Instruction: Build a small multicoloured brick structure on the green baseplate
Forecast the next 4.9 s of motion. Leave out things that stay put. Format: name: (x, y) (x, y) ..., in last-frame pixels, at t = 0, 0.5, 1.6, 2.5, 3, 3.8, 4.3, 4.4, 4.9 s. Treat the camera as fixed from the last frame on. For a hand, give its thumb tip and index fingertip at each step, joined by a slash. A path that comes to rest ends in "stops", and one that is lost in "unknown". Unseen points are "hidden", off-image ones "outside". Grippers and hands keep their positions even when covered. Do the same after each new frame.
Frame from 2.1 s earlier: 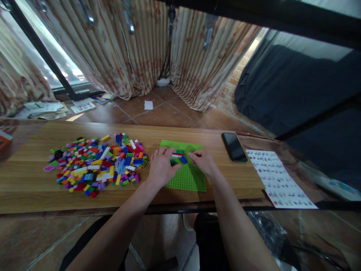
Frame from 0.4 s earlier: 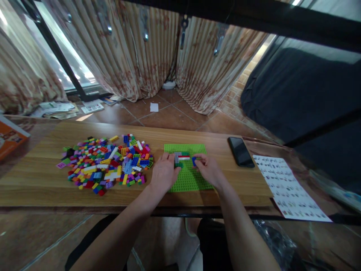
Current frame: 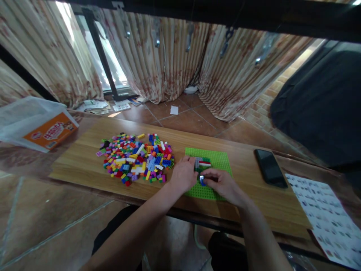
blue brick: (202, 181) (200, 181) (204, 166) stops
left hand: (196, 173)/(196, 163) (169, 145)/(170, 140) (194, 165)/(195, 159) (197, 166)/(195, 162) (198, 165)/(195, 162) (201, 162)/(193, 158) (199, 162)/(192, 157) (199, 162)/(192, 157) (176, 137)/(175, 135)
right hand: (203, 181)/(199, 177) (200, 180)/(200, 180) (208, 169)/(206, 166) (207, 167)/(204, 166) (206, 168)/(203, 167) (207, 167)/(201, 168) (208, 173)/(201, 167) (209, 173)/(201, 167) (213, 159)/(208, 156)

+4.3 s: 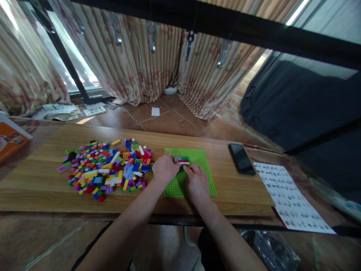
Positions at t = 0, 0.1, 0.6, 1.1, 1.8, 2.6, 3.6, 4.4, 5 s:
blue brick: (146, 168) (146, 168) (146, 169) (146, 169) (188, 153) (191, 166) (189, 165) (189, 168) (189, 168)
left hand: (180, 163)/(173, 158) (180, 163)/(173, 159) (152, 142)/(152, 138) (127, 139)/(128, 138) (154, 149)/(156, 148) (177, 166)/(178, 164) stops
right hand: (189, 173)/(182, 168) (190, 172)/(182, 168) (191, 159)/(187, 156) (150, 174)/(146, 167) (191, 154)/(189, 147) (193, 167)/(188, 162) (189, 168)/(189, 164) (190, 165)/(190, 167) (190, 165)/(191, 168)

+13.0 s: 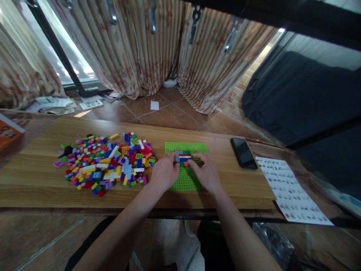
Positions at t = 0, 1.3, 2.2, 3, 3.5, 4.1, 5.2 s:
left hand: (176, 164)/(177, 158) (176, 165)/(177, 159) (176, 165)/(176, 159) (176, 165)/(177, 160) (176, 166)/(177, 159) (171, 159)/(173, 152) (105, 132)/(104, 128)
right hand: (190, 160)/(190, 157) (186, 165)/(184, 162) (187, 165)/(184, 165) (188, 158)/(191, 155) (185, 160)/(190, 158) (205, 149)/(201, 151) (172, 170)/(178, 155)

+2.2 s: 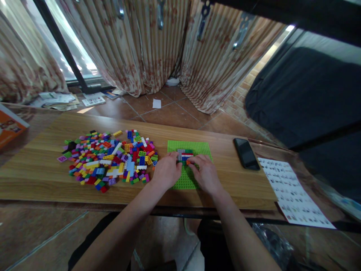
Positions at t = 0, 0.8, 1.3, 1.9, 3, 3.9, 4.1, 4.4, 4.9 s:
long light blue brick: hidden hidden hidden (132, 169) (132, 169) (132, 169) (132, 169) (144, 155) (167, 151)
left hand: (179, 163)/(179, 158) (179, 163)/(179, 158) (178, 164)/(179, 157) (174, 157)/(175, 151) (109, 128)/(108, 124) (104, 129)/(102, 124) (104, 128)/(102, 124) (119, 131)/(118, 128) (168, 150)/(173, 148)
right hand: (190, 164)/(186, 164) (190, 157)/(194, 154) (188, 158)/(193, 156) (208, 148)/(204, 150) (174, 168)/(180, 153) (132, 179)/(128, 162) (131, 177)/(128, 160) (139, 162)/(142, 144) (166, 158)/(168, 139)

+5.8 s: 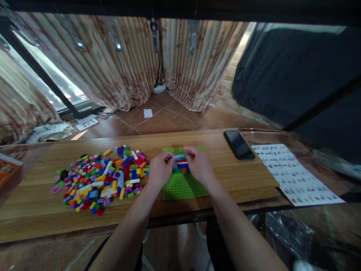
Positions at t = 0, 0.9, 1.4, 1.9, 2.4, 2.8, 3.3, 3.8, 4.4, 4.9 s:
right hand: (188, 156)/(181, 150) (184, 156)/(180, 156) (184, 155)/(179, 157) (185, 155)/(180, 158) (184, 155)/(179, 158) (184, 154)/(180, 156) (184, 154)/(181, 155) (180, 155)/(176, 157) (183, 157)/(179, 157) (184, 157)/(180, 158)

